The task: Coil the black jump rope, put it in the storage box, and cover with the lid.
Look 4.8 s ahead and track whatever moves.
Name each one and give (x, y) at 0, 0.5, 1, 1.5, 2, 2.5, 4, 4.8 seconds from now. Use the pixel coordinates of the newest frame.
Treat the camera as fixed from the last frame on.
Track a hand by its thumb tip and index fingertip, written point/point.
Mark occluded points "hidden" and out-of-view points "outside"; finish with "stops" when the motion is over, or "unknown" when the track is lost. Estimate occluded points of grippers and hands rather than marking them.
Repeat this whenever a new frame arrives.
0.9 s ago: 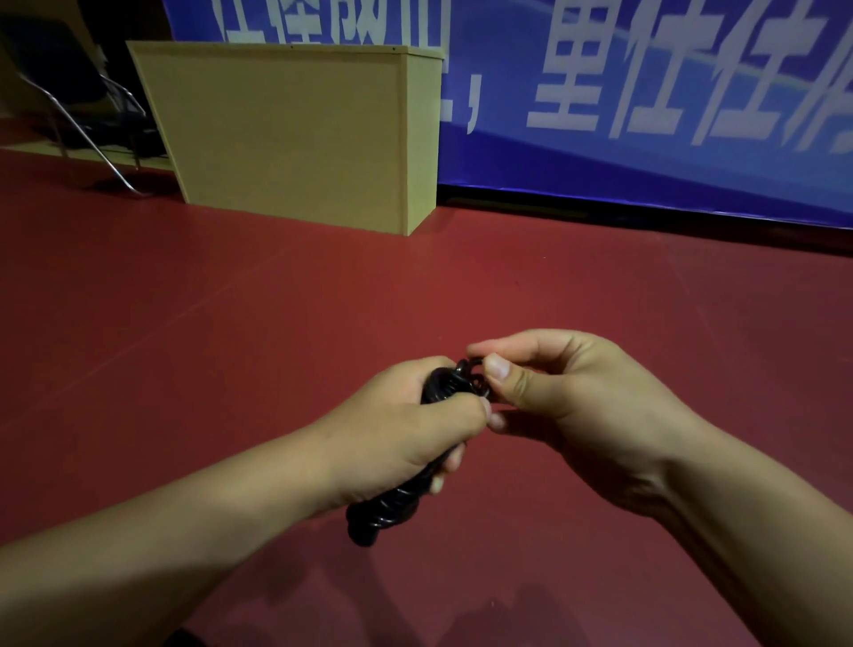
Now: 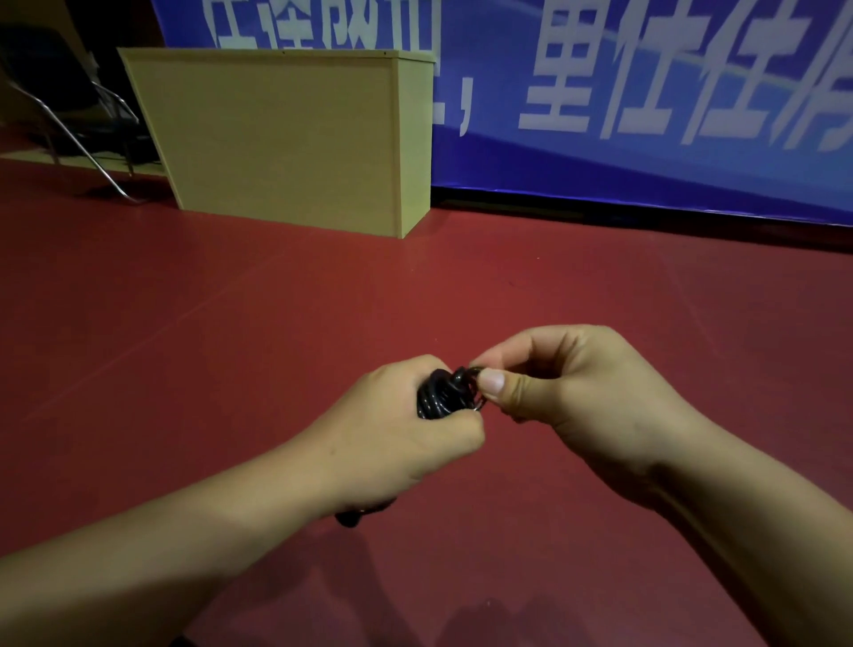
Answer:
coiled black jump rope: (413, 440) (408, 468) (387, 496) (422, 432) (419, 395) (262, 396) outside outside
left hand: (481, 421)/(453, 412) (482, 449)/(469, 451) (472, 494)/(455, 494) (494, 413)/(475, 409) (463, 380)/(428, 398) (339, 345)/(308, 395) outside outside
right hand: (468, 383)/(468, 384) (461, 401)/(462, 408) (454, 441)/(442, 421) (470, 367)/(484, 379) (481, 326)/(489, 381) (350, 296)/(347, 305) outside outside

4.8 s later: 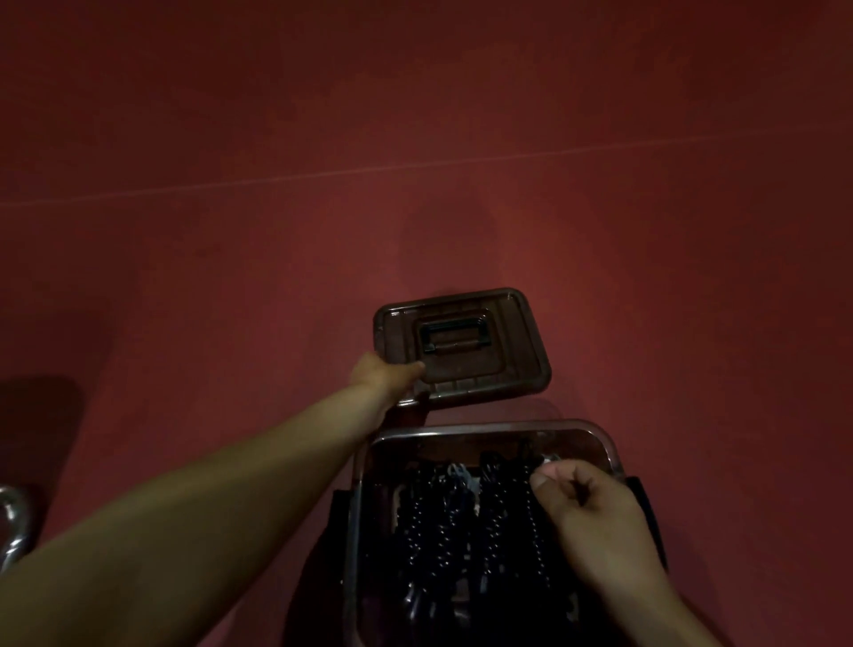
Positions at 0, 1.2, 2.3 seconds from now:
translucent brown box lid with handle: (461, 347) (511, 441) (494, 535)
left hand: (423, 366)/(405, 367) (401, 468)/(402, 437) (420, 501)/(340, 442)
right hand: (532, 479)/(532, 491) (628, 427)/(672, 420) (584, 500)/(637, 440)

